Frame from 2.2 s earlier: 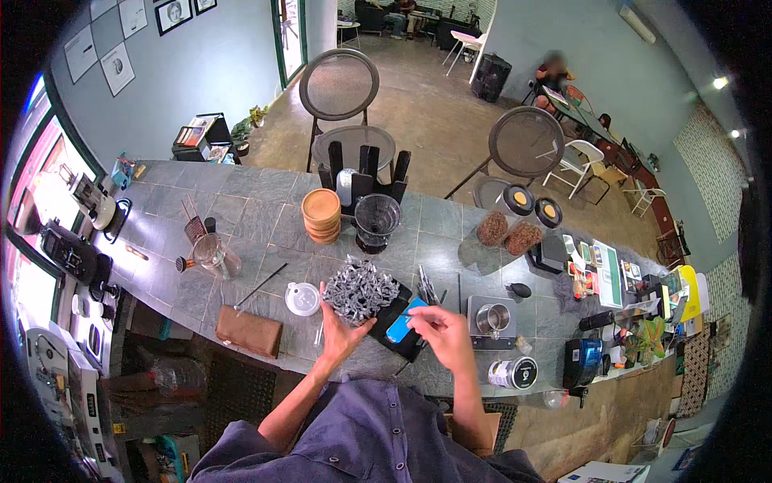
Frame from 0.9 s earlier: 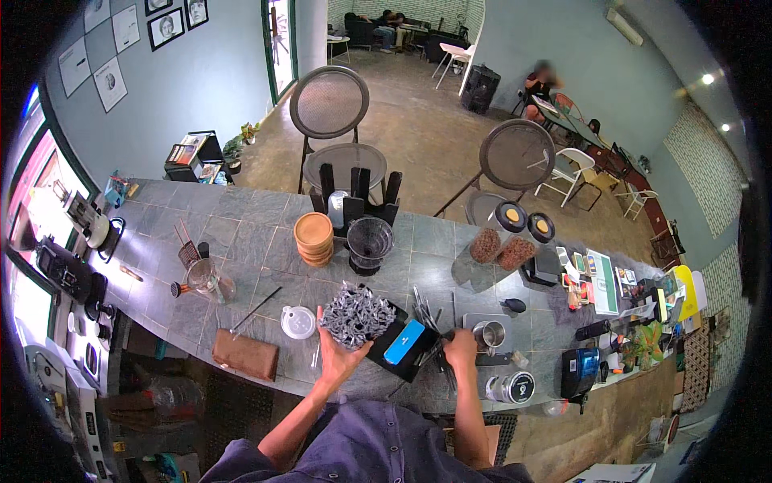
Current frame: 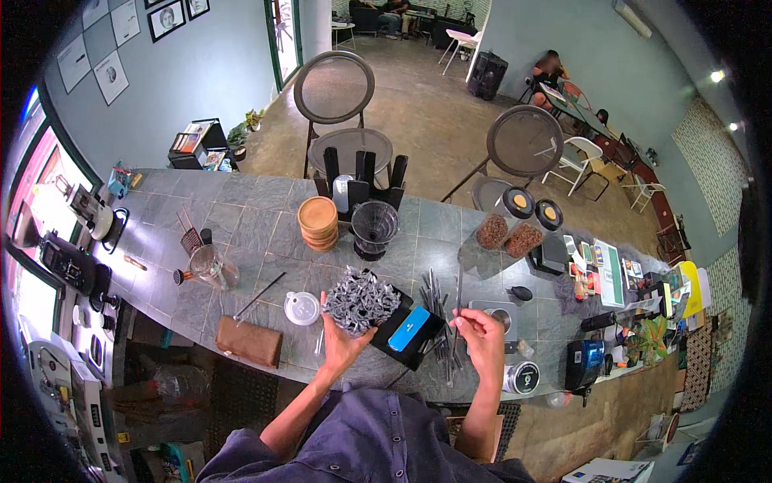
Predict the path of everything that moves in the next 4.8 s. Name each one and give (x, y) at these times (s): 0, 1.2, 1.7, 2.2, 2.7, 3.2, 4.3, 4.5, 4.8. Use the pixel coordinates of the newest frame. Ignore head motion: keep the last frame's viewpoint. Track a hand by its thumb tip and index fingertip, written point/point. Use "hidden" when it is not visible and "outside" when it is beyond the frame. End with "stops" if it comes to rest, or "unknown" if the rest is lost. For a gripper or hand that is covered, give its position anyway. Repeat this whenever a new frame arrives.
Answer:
wrapped black straw: (458, 308) (380, 326) hidden hidden hidden hidden hidden hidden hidden
wrapped black straw: (460, 308) (460, 308) (460, 308) (459, 303) (448, 309) (370, 354) (391, 373) (423, 337) (406, 326)
right hand: (457, 320)/(455, 313) (385, 331)/(385, 323) (387, 334)/(390, 329) (455, 306)/(461, 310) (457, 310)/(458, 308) (404, 354)/(403, 333) (391, 362)/(390, 353) (422, 340)/(429, 328) (404, 328)/(414, 320)

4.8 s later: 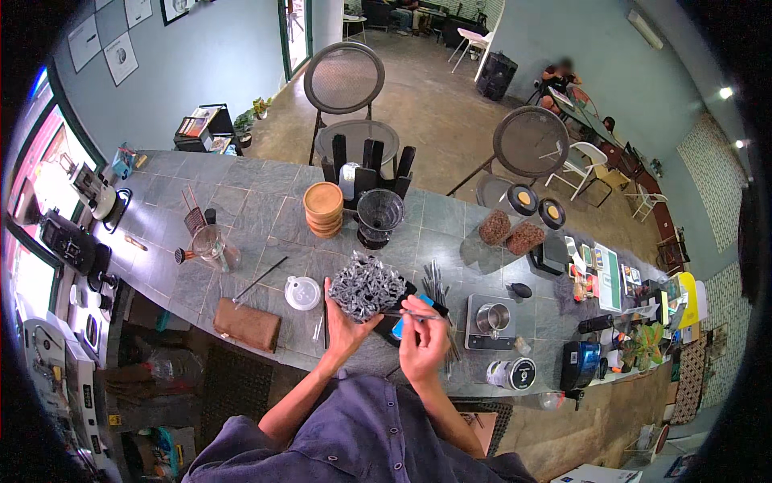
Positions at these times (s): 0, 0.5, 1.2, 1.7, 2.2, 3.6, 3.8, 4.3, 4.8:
wrapped black straw: (408, 314) (377, 316) hidden hidden hidden hidden hidden hidden hidden
wrapped black straw: hidden hidden hidden (449, 318) (463, 309) (402, 309) (401, 309) (383, 313) hidden
right hand: (406, 316)/(417, 309) (377, 317)/(387, 312) (453, 310)/(459, 305) (453, 310)/(457, 307) (467, 299)/(467, 295) (398, 313)/(402, 306) (398, 311)/(404, 305) (381, 315)/(390, 312) (448, 317)/(455, 312)

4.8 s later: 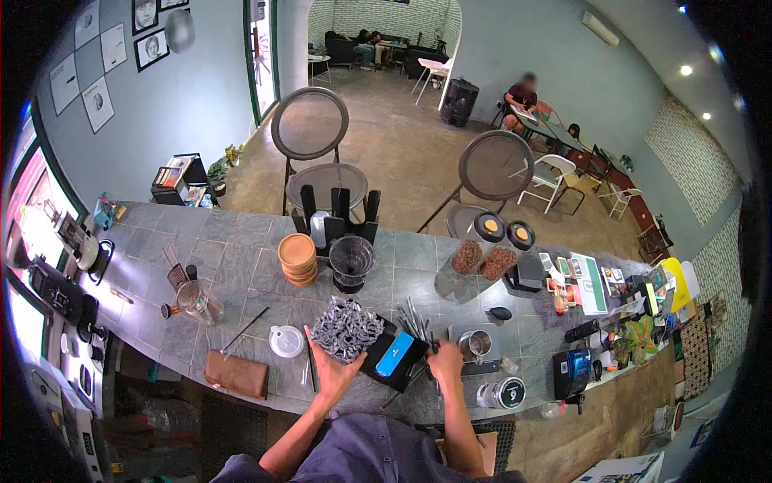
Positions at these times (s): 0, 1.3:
wrapped black straw: (432, 344) (458, 303)
right hand: (431, 349)/(437, 343) (444, 334)/(444, 324)

